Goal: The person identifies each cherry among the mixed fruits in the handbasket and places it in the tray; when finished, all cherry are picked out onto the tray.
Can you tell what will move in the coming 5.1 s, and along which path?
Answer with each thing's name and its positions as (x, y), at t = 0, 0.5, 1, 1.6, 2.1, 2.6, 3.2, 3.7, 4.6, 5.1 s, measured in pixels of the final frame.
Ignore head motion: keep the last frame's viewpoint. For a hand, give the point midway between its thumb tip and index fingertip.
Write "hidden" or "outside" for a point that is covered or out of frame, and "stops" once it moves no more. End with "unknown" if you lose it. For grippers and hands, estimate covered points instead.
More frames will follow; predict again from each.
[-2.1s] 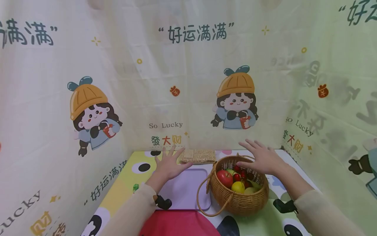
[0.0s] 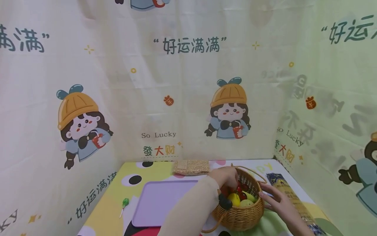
red cherry: hidden hidden hidden (233, 182) (226, 175) (200, 167) (192, 178) (191, 186) stops
left hand: (234, 191) (235, 194) (232, 194) (235, 188) (228, 180) (203, 170) (195, 181) (192, 189) (190, 187) (198, 175)

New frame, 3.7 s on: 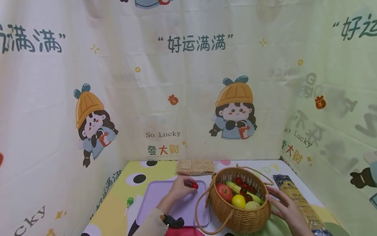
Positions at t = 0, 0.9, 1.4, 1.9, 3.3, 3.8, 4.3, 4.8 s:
dark red cherry: (243, 192) (243, 192) (243, 192) (243, 192) hidden hidden hidden (242, 184)
left hand: (196, 189) (194, 187) (202, 175) (227, 170) (250, 195) (247, 196) (246, 192) (244, 187)

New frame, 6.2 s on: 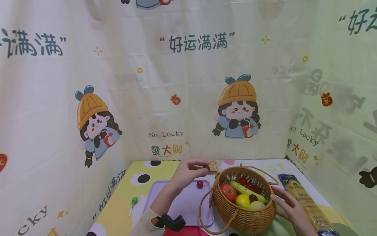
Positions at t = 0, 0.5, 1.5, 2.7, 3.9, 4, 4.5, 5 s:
dark red cherry: (207, 168) (189, 176) (182, 186) (183, 190) stops
left hand: (209, 169) (191, 175) (187, 188) (199, 176) (247, 187) (249, 191) (253, 197) (257, 201)

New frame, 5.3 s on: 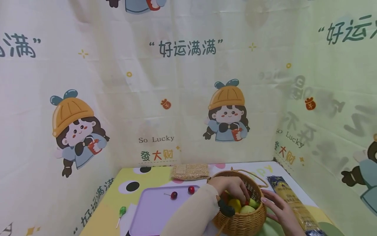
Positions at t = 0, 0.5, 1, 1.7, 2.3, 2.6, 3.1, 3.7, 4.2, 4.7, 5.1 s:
dark red cherry: (244, 203) (245, 201) (244, 197) (240, 186) (222, 176) (204, 173) (178, 177) (157, 189) (158, 194) (157, 196) (159, 198)
left hand: (248, 204) (249, 202) (246, 198) (242, 189) (222, 178) (204, 174) (177, 179) (156, 191) (158, 197) (158, 199) (159, 191)

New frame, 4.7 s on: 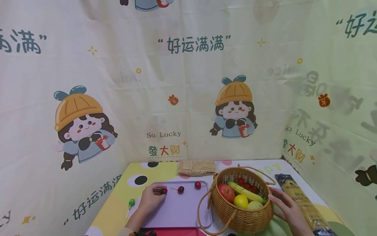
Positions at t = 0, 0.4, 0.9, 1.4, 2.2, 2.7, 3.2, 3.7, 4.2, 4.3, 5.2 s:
red cherry: (240, 182) (240, 182) (240, 182) (240, 182) hidden hidden hidden hidden hidden hidden (245, 188)
left hand: (165, 194) (166, 187) (187, 176) (219, 173) (249, 183) (251, 185) (252, 189) (252, 193) (250, 192) (252, 195) (250, 191)

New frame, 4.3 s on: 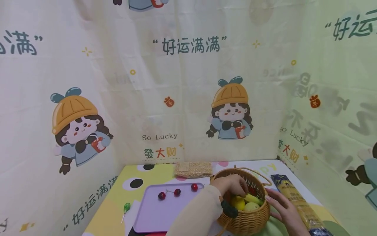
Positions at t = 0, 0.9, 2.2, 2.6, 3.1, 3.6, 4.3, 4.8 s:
red cherry: hidden (241, 190) (200, 176) (189, 188) (191, 206) (193, 210) stops
left hand: (248, 197) (247, 193) (204, 177) (193, 190) (196, 211) (197, 215) (196, 199) (220, 184)

